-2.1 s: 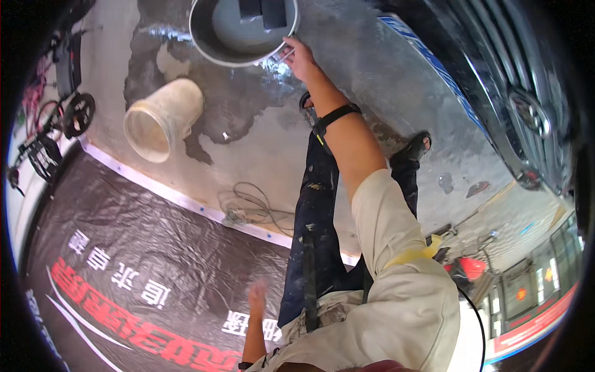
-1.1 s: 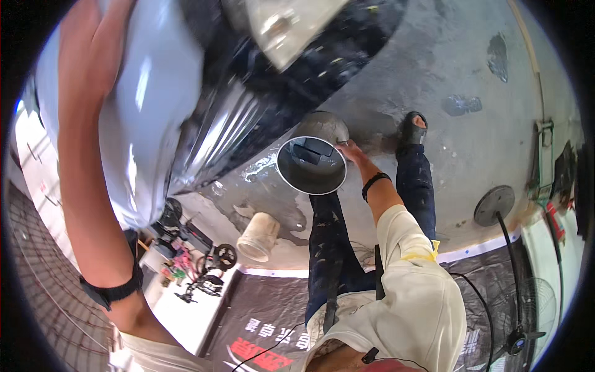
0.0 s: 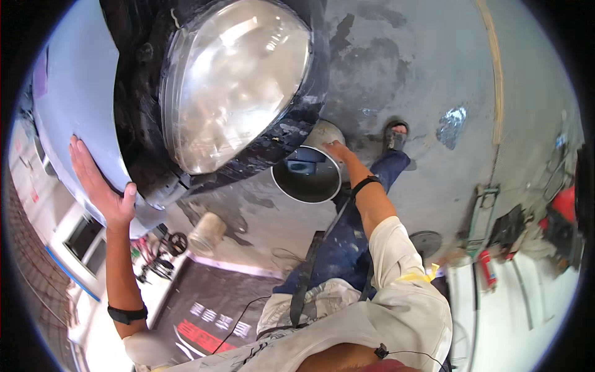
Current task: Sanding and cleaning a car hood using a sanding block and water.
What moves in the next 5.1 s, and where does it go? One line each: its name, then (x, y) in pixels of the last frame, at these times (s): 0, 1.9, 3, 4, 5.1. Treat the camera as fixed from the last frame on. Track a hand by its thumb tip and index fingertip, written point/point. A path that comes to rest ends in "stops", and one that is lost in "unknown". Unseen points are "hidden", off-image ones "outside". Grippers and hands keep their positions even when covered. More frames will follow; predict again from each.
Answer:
metal water bucket: (309, 169) (345, 135) stops
left hand: (136, 181)/(80, 141) (65, 164)/(74, 156) unknown
right hand: (320, 144)/(334, 144) (474, 79)/(481, 81) (480, 73)/(486, 77) outside unknown

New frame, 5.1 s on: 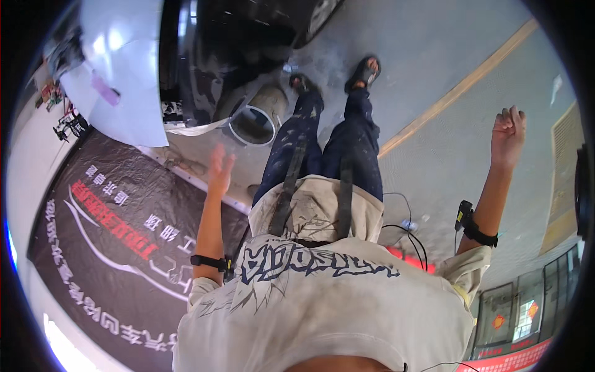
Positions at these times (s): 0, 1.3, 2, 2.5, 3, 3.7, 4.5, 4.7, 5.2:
blue-gray cloth: (54, 75) (54, 75) (91, 144) (244, 135) (282, 84) (292, 91) (84, 113) hidden hidden
purple sandpaper sheet: (105, 90) (105, 90) (105, 90) (105, 90) (105, 90) (105, 90) (105, 90) (105, 90) (111, 76)
left hand: (232, 159)/(219, 147) (292, 189)/(295, 190) (284, 174)/(289, 169) (365, 193)/(371, 188) (393, 213)/(402, 209) (392, 208)/(399, 204) (170, 158)/(161, 154) (144, 102)/(123, 110) (128, 72)/(129, 90)

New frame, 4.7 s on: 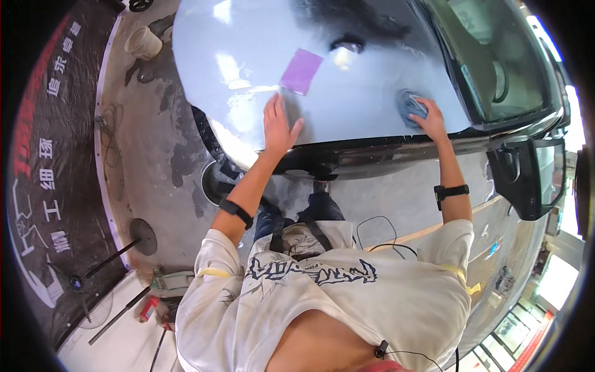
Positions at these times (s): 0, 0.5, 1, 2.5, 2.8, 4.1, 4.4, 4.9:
blue-gray cloth: (410, 107) (445, 115) (316, 106) (341, 98) (277, 54) hidden hidden (284, 52)
purple sandpaper sheet: (301, 71) (300, 69) (218, 132) (265, 274) (246, 255) hidden (237, 185) (347, 109)
left hand: (303, 121)/(288, 99) (300, 85)/(273, 82) (221, 141)/(214, 145) (265, 276)/(262, 280) (244, 254)/(246, 258) (282, 175)/(284, 177) (236, 185)/(238, 185) (342, 138)/(344, 115)
right hand: (412, 116)/(418, 99) (433, 109)/(449, 101) (292, 118)/(295, 103) (331, 101)/(338, 88) (262, 58)/(263, 37) (255, 22)/(257, 6) (297, 52)/(296, 38) (359, 103)/(371, 79)

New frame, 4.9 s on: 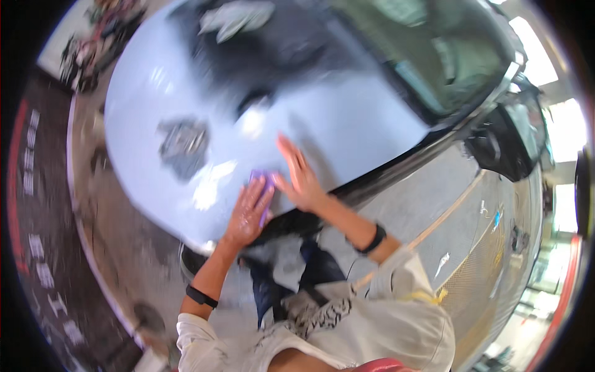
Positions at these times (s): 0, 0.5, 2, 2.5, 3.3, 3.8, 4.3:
purple sandpaper sheet: (263, 189) (344, 141) hidden hidden hidden (371, 150) (356, 157)
left hand: (273, 215)/(269, 188) (347, 177)/(352, 148) (317, 196)/(324, 172) (372, 178)/(380, 157) (378, 173)/(387, 153) (363, 181)/(377, 159) (367, 180)/(379, 159)
right hand: (275, 177)/(281, 143) (383, 194)/(399, 175) (306, 183)/(312, 151) (369, 161)/(378, 136) (385, 153)/(391, 133) unknown

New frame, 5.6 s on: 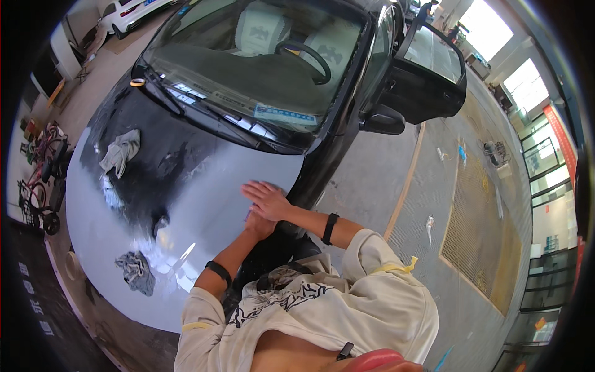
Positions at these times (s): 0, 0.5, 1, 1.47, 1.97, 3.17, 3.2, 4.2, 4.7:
left hand: (278, 217)/(278, 199) (294, 194)/(291, 176) (245, 262)/(244, 244) (296, 209)/(293, 191) (248, 259)/(243, 236) (249, 255)/(243, 237) (254, 247)/(249, 230) (250, 244)/(249, 224) (265, 235)/(262, 214)
right hand: (252, 209)/(244, 190) (264, 183)/(259, 161) (218, 251)/(209, 230) (268, 191)/(266, 166) (215, 254)/(206, 230) (215, 253)/(203, 228) (220, 240)/(209, 213) (219, 235)/(211, 207) (233, 222)/(229, 195)

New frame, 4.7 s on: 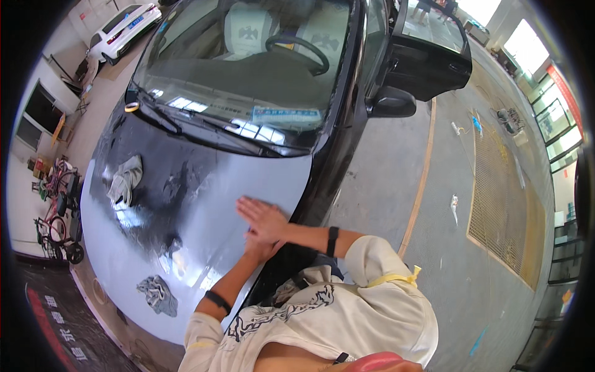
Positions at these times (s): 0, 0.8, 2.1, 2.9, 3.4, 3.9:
purple sandpaper sheet: hidden hidden (237, 240) (278, 194) (284, 172) (252, 239)
left hand: (283, 243)/(277, 222) (313, 203)/(308, 183) (262, 260)/(254, 236) (307, 212)/(299, 186) (312, 190)/(304, 166) (276, 261)/(271, 236)
right hand: (247, 235)/(239, 209) (279, 194)/(275, 166) (171, 234)/(157, 210) (339, 192)/(339, 183) (362, 210)/(362, 204) (333, 217)/(333, 210)

